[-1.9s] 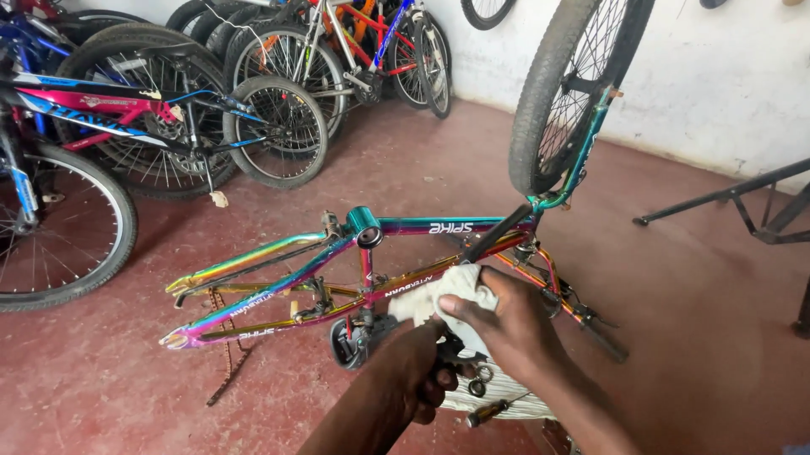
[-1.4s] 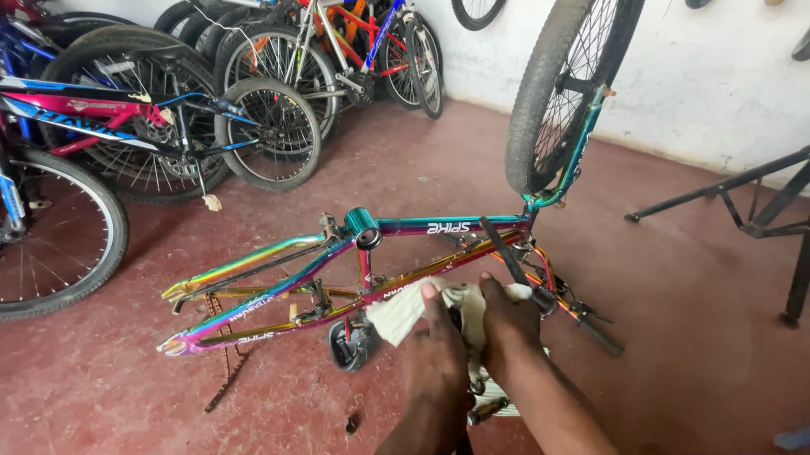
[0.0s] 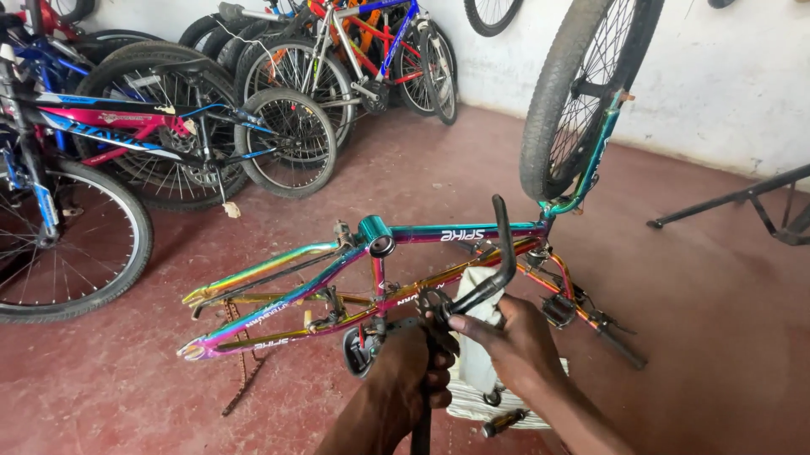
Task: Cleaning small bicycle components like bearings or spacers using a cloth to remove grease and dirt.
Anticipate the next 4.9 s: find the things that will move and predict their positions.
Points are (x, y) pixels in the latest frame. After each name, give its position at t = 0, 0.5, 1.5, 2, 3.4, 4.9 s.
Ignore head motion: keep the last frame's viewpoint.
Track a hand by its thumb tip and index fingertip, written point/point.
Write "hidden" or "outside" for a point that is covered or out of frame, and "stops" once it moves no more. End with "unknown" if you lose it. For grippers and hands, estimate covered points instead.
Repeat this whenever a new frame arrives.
white cleaning rag: (476, 326) (473, 352) (495, 331) (496, 341) (481, 373) (480, 387)
black one-piece crank with sprocket: (440, 316) (432, 296) (457, 310) (458, 310) (482, 326) (445, 350)
left hand: (429, 313)/(436, 338) (411, 287)/(432, 324) (438, 315)/(458, 330) (439, 317)/(452, 339) (432, 300)/(452, 331) (428, 237)/(450, 273)
right hand: (452, 316)/(483, 321) (467, 312)/(465, 316) (468, 315)/(472, 313) (471, 322)/(466, 297) (476, 275)/(472, 300) (486, 346)/(452, 325)

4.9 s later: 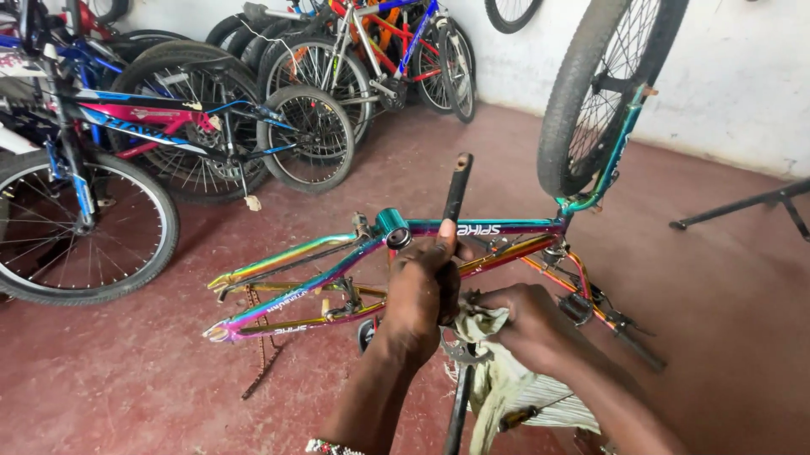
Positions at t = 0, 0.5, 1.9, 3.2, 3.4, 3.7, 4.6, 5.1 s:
white cleaning rag: (494, 373) (538, 300) (463, 330) (494, 375) (524, 359) (541, 407) (472, 332) (500, 293)
black one-piece crank with sprocket: (461, 331) (454, 312) (451, 294) (458, 312) (465, 308) (486, 316) (450, 300) (466, 304)
left hand: (446, 222)/(466, 258) (422, 220)/(435, 249) (379, 227)/(400, 264) (407, 226)/(421, 262) (401, 221)/(417, 254) (395, 219)/(438, 237) (433, 249)/(439, 276) (461, 248)/(478, 268)
right hand: (501, 333)/(467, 312) (537, 246)/(537, 263) (478, 326)/(475, 311) (491, 313)/(488, 316) (546, 287)/(530, 289) (499, 313)/(489, 315) (484, 299)/(472, 274) (475, 277)/(473, 256)

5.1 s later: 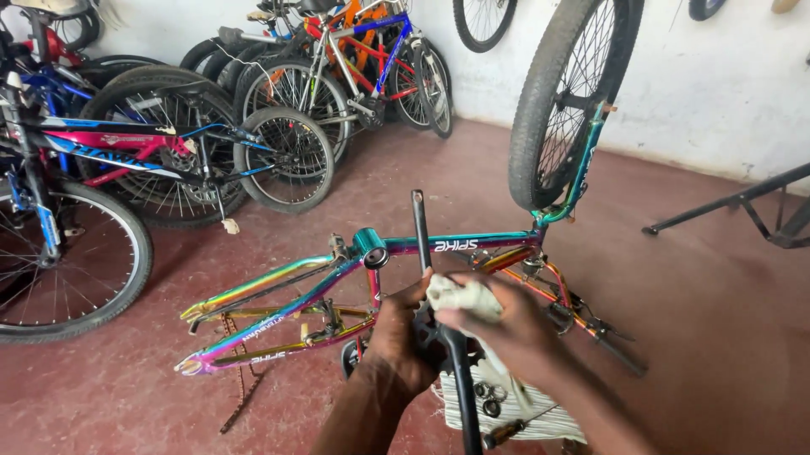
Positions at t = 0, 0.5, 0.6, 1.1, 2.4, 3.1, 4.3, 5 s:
white cleaning rag: (473, 316) (512, 301) (514, 310) (455, 315) (499, 353) (502, 308) (483, 381) (490, 370)
black one-piece crank with sprocket: (442, 329) (461, 325) (456, 324) (441, 340) (452, 319) (429, 293) (457, 329) (458, 322)
left hand: (434, 272)/(453, 291) (451, 298)/(460, 294) (445, 288)/(461, 293) (438, 299)/(438, 310) (355, 258)/(371, 291) (322, 258)/(339, 290) (372, 254)/(384, 271) (366, 250)/(381, 272)
right hand: (448, 302)/(447, 280) (523, 265)/(504, 273) (545, 254)/(527, 261) (459, 314)/(439, 265) (487, 307)/(479, 330) (493, 300)/(482, 289) (469, 350)/(462, 349) (492, 322)/(472, 313)

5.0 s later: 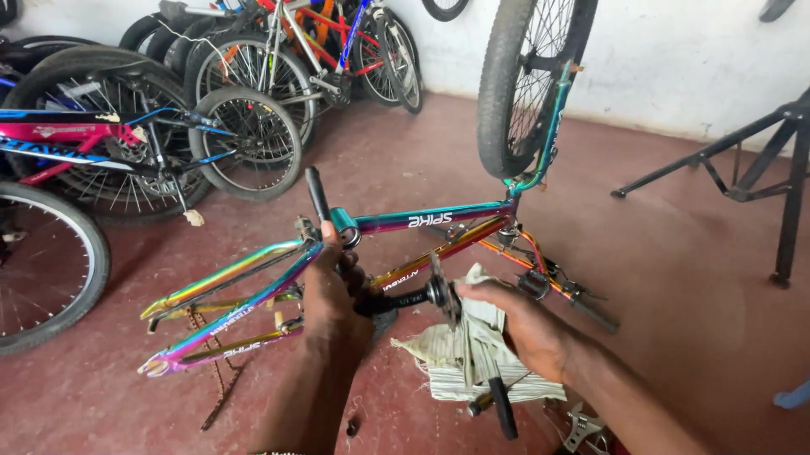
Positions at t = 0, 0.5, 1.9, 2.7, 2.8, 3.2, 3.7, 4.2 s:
white cleaning rag: (466, 339) (460, 350) (445, 300) (482, 309) (483, 306) (458, 278) (407, 294) (445, 295)
black one-piece crank with sprocket: (430, 293) (441, 301) (451, 282) (432, 307) (434, 305) (436, 312) (390, 315) (443, 310)
left hand: (329, 226)/(346, 248) (369, 228)/(388, 240) (412, 275)/(452, 306) (429, 282)/(421, 317) (431, 279)/(422, 315) (423, 267)/(414, 340) (345, 260)/(398, 327) (422, 256)/(419, 327)
right hand: (464, 290)/(444, 283) (454, 285)/(460, 301) (459, 242)/(432, 258) (476, 257)/(480, 264) (472, 254)/(477, 262) (473, 257)/(491, 263) (397, 303)/(399, 294) (444, 279)/(447, 281)

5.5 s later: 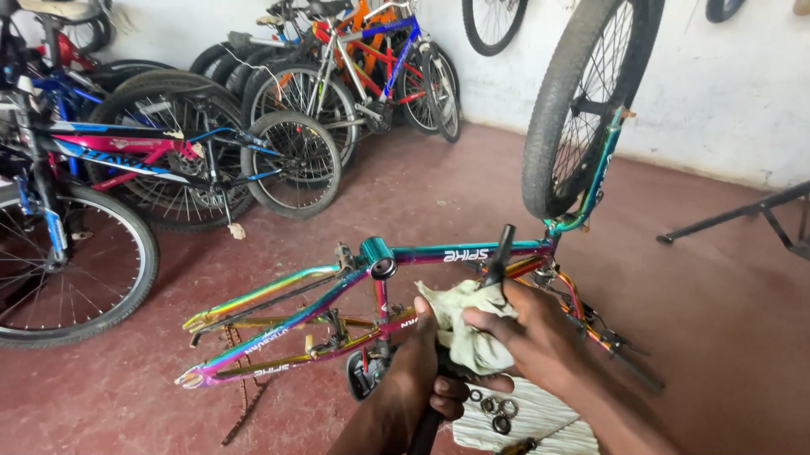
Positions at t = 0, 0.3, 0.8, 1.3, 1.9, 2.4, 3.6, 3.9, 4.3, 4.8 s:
white cleaning rag: (468, 322) (529, 339) (516, 348) (506, 343) (523, 382) (535, 389) (500, 399) (506, 405) (560, 383) (534, 418)
black one-piece crank with sprocket: (456, 354) (454, 340) (468, 338) (461, 344) (455, 328) (453, 324) (463, 336) (456, 341) (457, 352) (462, 393)
left hand: (422, 289)/(475, 342) (411, 286)/(452, 356) (427, 290)/(474, 356) (422, 286)/(457, 348) (434, 284)/(445, 352) (429, 285)/(433, 342) (444, 371)/(452, 294) (456, 358)/(441, 311) (458, 339)/(448, 332) (454, 380)/(445, 392)
right hand: (468, 310)/(483, 316) (521, 328)/(514, 319) (482, 308)/(486, 327) (472, 334)/(493, 340) (491, 332)/(513, 330) (507, 325)/(505, 329) (478, 342)/(473, 321) (476, 344)/(471, 325) (514, 360)/(502, 331) (507, 372)/(516, 370)

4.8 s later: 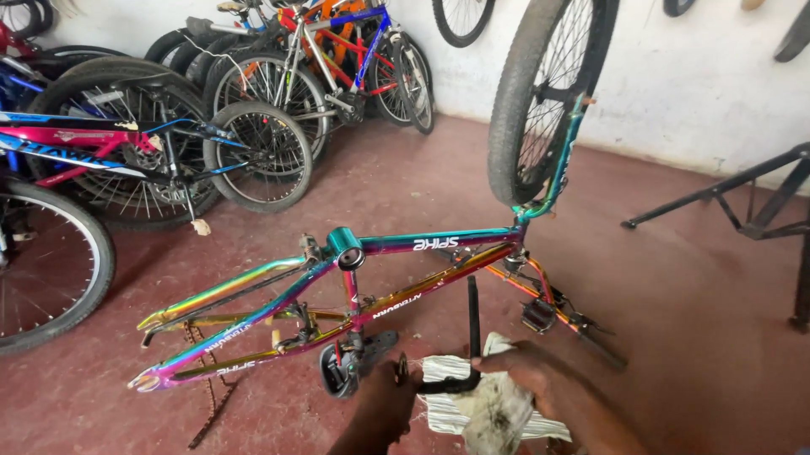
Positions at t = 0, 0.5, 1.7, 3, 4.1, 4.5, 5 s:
white cleaning rag: (496, 407) (531, 444) (513, 447) (476, 428) (439, 371) (460, 368) (504, 355)
black one-piece crank with sprocket: (424, 385) (422, 430) (424, 389) (411, 404) (411, 404) hidden hidden
black bearing cone ring: (460, 411) (460, 411) (460, 411) hidden hidden hidden (448, 320)
left hand: (418, 373)/(409, 386) (409, 419)/(408, 429) (425, 387)/(404, 400) (438, 372)/(433, 380) (407, 355)/(414, 377) (425, 369)/(446, 373) (445, 345)/(453, 321)
right hand: (469, 362)/(479, 360) (481, 428)/(506, 412) (477, 408)/(480, 409) (456, 392)/(456, 384) (422, 343)/(425, 314) (446, 301)/(457, 310) (487, 322)/(482, 294)

